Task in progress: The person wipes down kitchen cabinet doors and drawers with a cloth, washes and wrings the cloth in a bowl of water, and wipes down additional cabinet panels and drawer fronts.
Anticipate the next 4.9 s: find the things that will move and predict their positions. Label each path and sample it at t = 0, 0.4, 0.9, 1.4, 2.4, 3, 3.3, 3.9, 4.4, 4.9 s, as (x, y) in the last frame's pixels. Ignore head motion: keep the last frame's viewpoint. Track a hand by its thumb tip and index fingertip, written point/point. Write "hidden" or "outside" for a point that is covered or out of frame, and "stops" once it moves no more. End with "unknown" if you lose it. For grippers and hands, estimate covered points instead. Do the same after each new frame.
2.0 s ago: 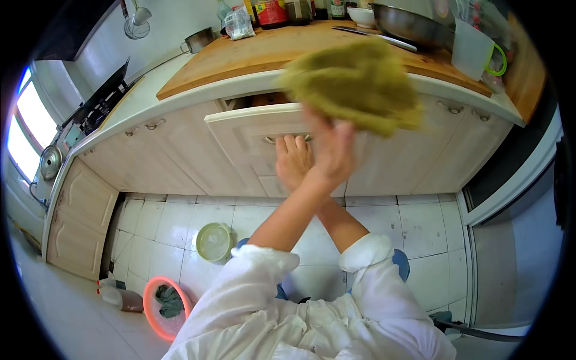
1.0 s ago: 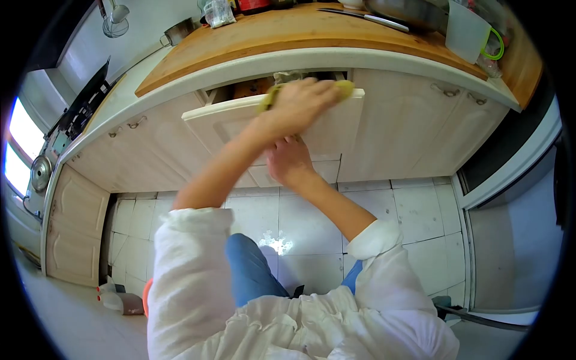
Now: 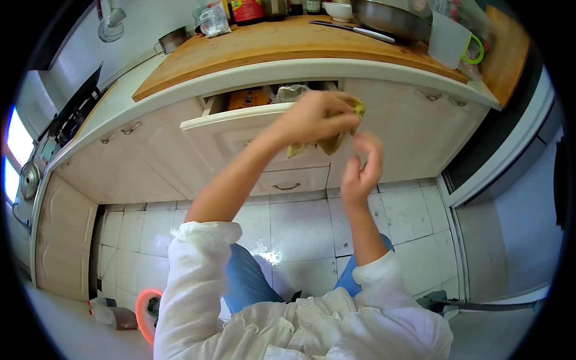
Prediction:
olive-green cloth: (331, 135) (338, 123) (353, 88) (351, 146) (204, 125) (208, 141) (231, 170) (245, 160) (342, 143) (323, 149)
cream drawer with metal handle: (272, 137) (280, 138) (291, 140) (289, 139) (236, 133) (210, 152) (215, 151) (251, 138) (271, 133) (271, 130)
left hand: (352, 122)/(352, 114) (282, 107)/(270, 111) (286, 108)/(271, 114) (285, 102)/(267, 112) (211, 74)/(232, 107) (204, 84)/(230, 114) (209, 94)/(230, 111) (224, 112)/(228, 111) (229, 119)/(233, 114) (232, 119)/(234, 113)
right hand: (351, 153)/(355, 136) (331, 109)/(361, 90) (338, 109)/(350, 92) (327, 154)/(332, 141) (213, 136)/(203, 126) (201, 161)/(197, 157) (221, 182)/(216, 177) (237, 167)/(229, 158) (338, 155)/(331, 144) (315, 158)/(313, 147)

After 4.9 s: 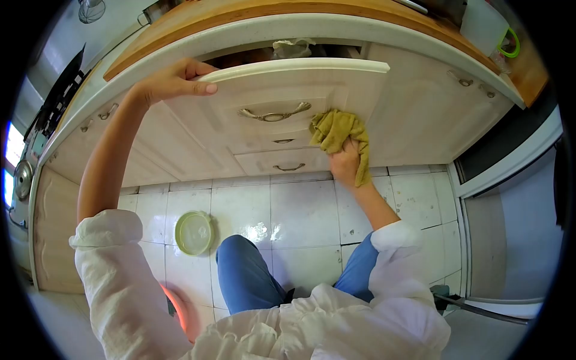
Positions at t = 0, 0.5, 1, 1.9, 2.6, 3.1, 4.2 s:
olive-green cloth: (340, 131) (218, 137) (287, 132) (219, 108) (209, 108) (201, 116) (326, 163)
cream drawer with metal handle: (275, 107) (270, 108) (270, 106) (265, 105) (257, 104) (238, 122) (255, 118)
left hand: (217, 91)/(223, 83) (214, 88)/(225, 78) (218, 92)/(223, 81) (213, 84)/(223, 73) (212, 62)/(217, 69) (187, 67)/(208, 83) (202, 77)/(209, 86)
right hand: (329, 142)/(328, 129) (231, 157)/(225, 147) (253, 139)/(269, 126) (233, 131)/(227, 123) (213, 130)/(205, 120) (195, 132)/(172, 111) (333, 157)/(330, 140)

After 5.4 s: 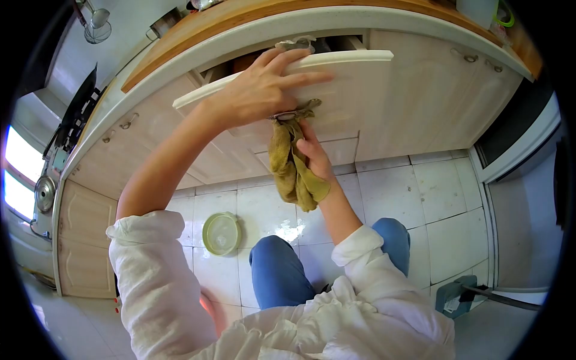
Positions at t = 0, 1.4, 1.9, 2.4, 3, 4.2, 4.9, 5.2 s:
olive-green cloth: (292, 162) (309, 134) (271, 114) (263, 136) (296, 122) (323, 136) (296, 124) (274, 140)
cream drawer with metal handle: (288, 106) (291, 103) (285, 103) (287, 111) (283, 108) (283, 109) (274, 109) (267, 118)
left hand: (284, 110)/(286, 105) (292, 99)/(304, 95) (241, 81)/(244, 79) (235, 99)/(243, 98) (247, 86)/(257, 82) (242, 93)/(241, 70) (242, 90)/(241, 70) (237, 97)/(238, 75)
right hand: (299, 142)/(292, 113) (326, 129)/(326, 136) (282, 121)/(285, 127) (272, 136)/(276, 140) (314, 121)/(316, 128) (314, 159)/(315, 140) (299, 150)/(291, 132) (281, 136)/(269, 113)

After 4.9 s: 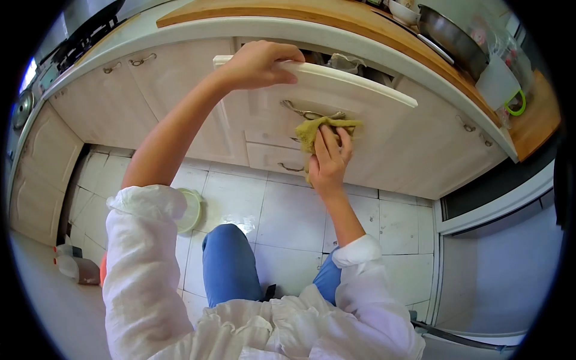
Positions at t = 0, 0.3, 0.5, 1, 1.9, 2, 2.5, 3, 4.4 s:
olive-green cloth: (320, 129) (299, 134) (278, 138) (293, 122) (267, 99) (256, 111) (349, 106) (279, 123) (323, 162)
right hand: (312, 151)/(315, 134) (306, 134)/(307, 110) (293, 124)/(293, 103) (271, 134)/(288, 116) (252, 118)/(257, 96) (255, 120)/(257, 98) (326, 121)/(344, 101) (255, 136)/(265, 121) (332, 163)/(333, 150)

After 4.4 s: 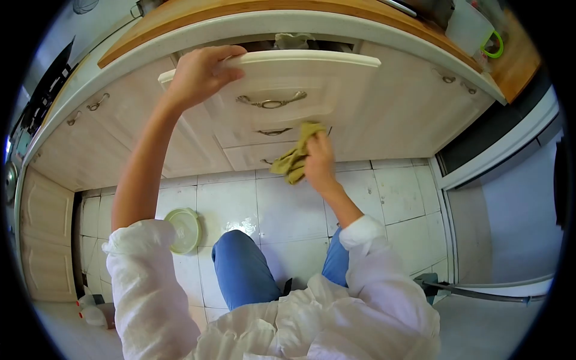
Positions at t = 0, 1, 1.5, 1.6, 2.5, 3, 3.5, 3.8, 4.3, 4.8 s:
olive-green cloth: (299, 153) (325, 143) (336, 130) (331, 124) (347, 78) (368, 74) (267, 76) (224, 88) (246, 131) (284, 122)
cream drawer with metal handle: (272, 95) (270, 99) (270, 101) (270, 101) (275, 100) (272, 101) (252, 93) (252, 92) (251, 97) (252, 98)
left hand: (239, 72)/(240, 50) (239, 75)/(241, 53) (238, 75)/(239, 54) (240, 76)/(242, 55) (241, 76)/(244, 54) (236, 72)/(238, 51) (198, 22)/(226, 43) (200, 18)/(228, 42) (211, 38)/(225, 58) (217, 50)/(227, 60)
right hand: (309, 151)/(305, 138) (335, 138)/(329, 124) (339, 136)/(335, 127) (328, 141)/(323, 131) (343, 88)/(356, 63) (360, 78)/(380, 56) (254, 84)/(252, 45) (189, 99)/(187, 62) (232, 145)/(217, 135) (283, 140)/(279, 133)

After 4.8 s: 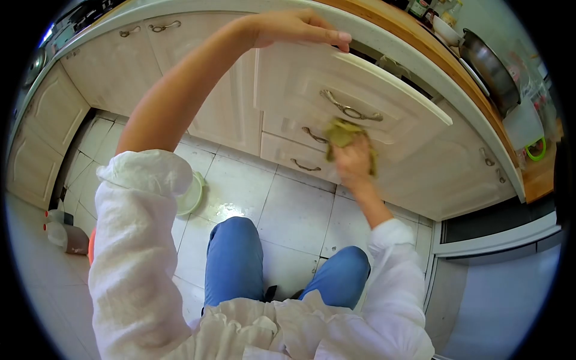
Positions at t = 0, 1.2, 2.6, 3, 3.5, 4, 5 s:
olive-green cloth: (346, 137) (270, 88) (399, 173) (294, 99) (378, 133) (433, 186) (418, 164)
cream drawer with metal handle: (352, 104) (345, 115) (358, 116) (354, 119) (352, 118) (353, 118) (359, 102)
left hand: (350, 42)/(341, 55) (347, 52)/(338, 61) (345, 54)/(342, 61) (344, 56)/(338, 62) (339, 59)/(335, 64) (324, 51)/(326, 50) (354, 121)/(382, 109)
right hand: (337, 152)/(336, 144) (266, 108)/(265, 88) (389, 183)/(394, 166) (317, 124)/(312, 107) (387, 150)/(383, 135) (452, 179)/(452, 168) (428, 154)/(440, 149)

